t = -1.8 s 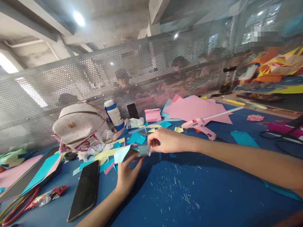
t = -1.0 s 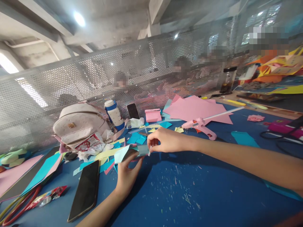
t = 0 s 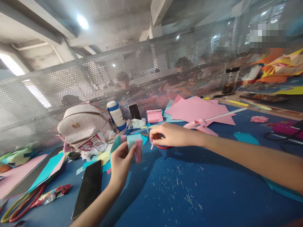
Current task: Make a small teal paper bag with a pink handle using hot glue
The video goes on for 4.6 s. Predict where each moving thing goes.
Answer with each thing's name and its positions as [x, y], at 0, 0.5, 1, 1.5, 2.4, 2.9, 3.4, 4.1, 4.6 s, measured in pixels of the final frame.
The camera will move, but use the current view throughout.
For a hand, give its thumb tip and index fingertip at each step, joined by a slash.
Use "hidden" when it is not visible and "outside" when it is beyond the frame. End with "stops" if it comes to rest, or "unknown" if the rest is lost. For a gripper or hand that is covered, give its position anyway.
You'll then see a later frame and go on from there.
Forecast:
teal paper bag with pink trim: [130, 145] [134, 151] [139, 153] [144, 157] [145, 155] [144, 154] [141, 150] [138, 148] [141, 151]
pink hot glue gun: [201, 125] [201, 125] [201, 125] [201, 125] [201, 125] [201, 125] [201, 125] [201, 125] [191, 117]
short pink paper strip: [152, 146] [160, 163] stops
left hand: [137, 146]/[137, 144] [134, 143]/[135, 139] [141, 151]/[141, 142] [144, 158]/[146, 143] [144, 157]/[144, 143] [145, 155]/[145, 144] [142, 154]/[142, 143] [140, 148]/[141, 146] [145, 153]/[143, 151]
right hand: [154, 144]/[154, 145] [158, 150]/[153, 154] [149, 159]/[147, 155] [149, 163]/[150, 163] [148, 163]/[151, 161] [148, 161]/[151, 159] [149, 160]/[152, 158] [212, 126]/[223, 132] [196, 123]/[198, 124]

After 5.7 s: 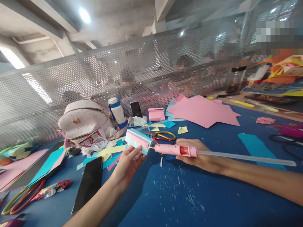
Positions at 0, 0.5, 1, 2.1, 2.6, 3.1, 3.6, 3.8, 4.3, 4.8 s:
pink hot glue gun: [180, 151] [179, 149] [179, 147] [180, 145] [180, 147] [179, 148] [180, 146] [181, 144] [181, 143] [192, 113]
left hand: [143, 146]/[141, 147] [143, 146]/[139, 149] [145, 147]/[140, 149] [147, 149]/[139, 153] [147, 148]/[138, 156] [147, 148]/[138, 155] [147, 147]/[139, 152] [147, 147]/[140, 151] [147, 148]/[140, 153] [142, 145]/[143, 141]
right hand: [176, 155]/[185, 156] [175, 153]/[183, 154] [176, 153]/[179, 153] [177, 153]/[174, 151] [177, 155]/[174, 152] [177, 156]/[175, 154] [177, 153]/[175, 150] [178, 151]/[176, 149] [178, 151]/[177, 149] [189, 119]/[195, 122]

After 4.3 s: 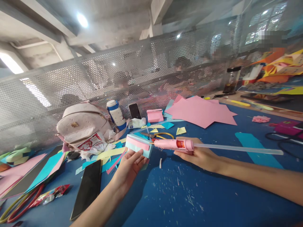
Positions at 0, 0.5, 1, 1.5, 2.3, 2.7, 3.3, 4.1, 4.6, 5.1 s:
teal paper bag with pink trim: [139, 146] [134, 142] [137, 144] [136, 145] [147, 151] stops
pink hot glue gun: [178, 144] [189, 114] [200, 124] stops
left hand: [145, 150]/[139, 155] [140, 146]/[141, 143] [143, 148]/[143, 145] [142, 148]/[141, 143] [151, 153]/[150, 150] stops
right hand: [176, 152]/[175, 150] [187, 120]/[192, 123] [205, 130]/[210, 134] [164, 161]/[161, 160] [162, 158]/[158, 159] [162, 159]/[159, 160] stops

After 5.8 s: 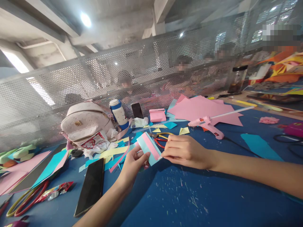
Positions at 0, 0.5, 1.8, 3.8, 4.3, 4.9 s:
short pink paper strip: [160, 158] [160, 159] [163, 140] [168, 148] [168, 148] hidden
left hand: [152, 151]/[151, 148] [153, 152]/[153, 151] [153, 153]/[153, 148] outside/[220, 212] [273, 221]/[268, 167] [168, 180]/[176, 181]
right hand: [166, 156]/[164, 157] [166, 158]/[163, 159] [166, 138]/[166, 139] unknown

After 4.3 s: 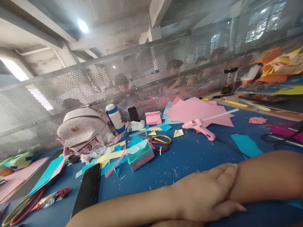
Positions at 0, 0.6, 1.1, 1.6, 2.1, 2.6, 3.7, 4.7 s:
left hand: [248, 218]/[245, 167] [157, 183]/[164, 183] [133, 153]/[134, 152] [139, 157]/[146, 152] [137, 158]/[142, 151] [139, 162]/[141, 157] [138, 161]/[142, 159] [135, 160]/[141, 155]

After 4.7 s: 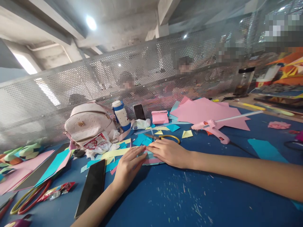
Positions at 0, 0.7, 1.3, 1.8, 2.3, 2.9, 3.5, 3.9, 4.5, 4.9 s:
left hand: [143, 159]/[149, 155] [142, 158]/[147, 154] [141, 155]/[145, 151] [141, 158]/[145, 153] [142, 157]/[145, 153] [142, 158]/[145, 154] [142, 158]/[145, 154] [142, 158]/[145, 153] [143, 157]/[143, 149] [141, 155]/[143, 150]
right hand: [153, 156]/[145, 150] [153, 158]/[144, 151] [154, 153]/[147, 150] [158, 150]/[152, 150] [162, 154]/[161, 153] [165, 152]/[165, 153] [159, 153]/[157, 153] [158, 153]/[158, 155] [158, 152]/[156, 149] [157, 149]/[157, 149]

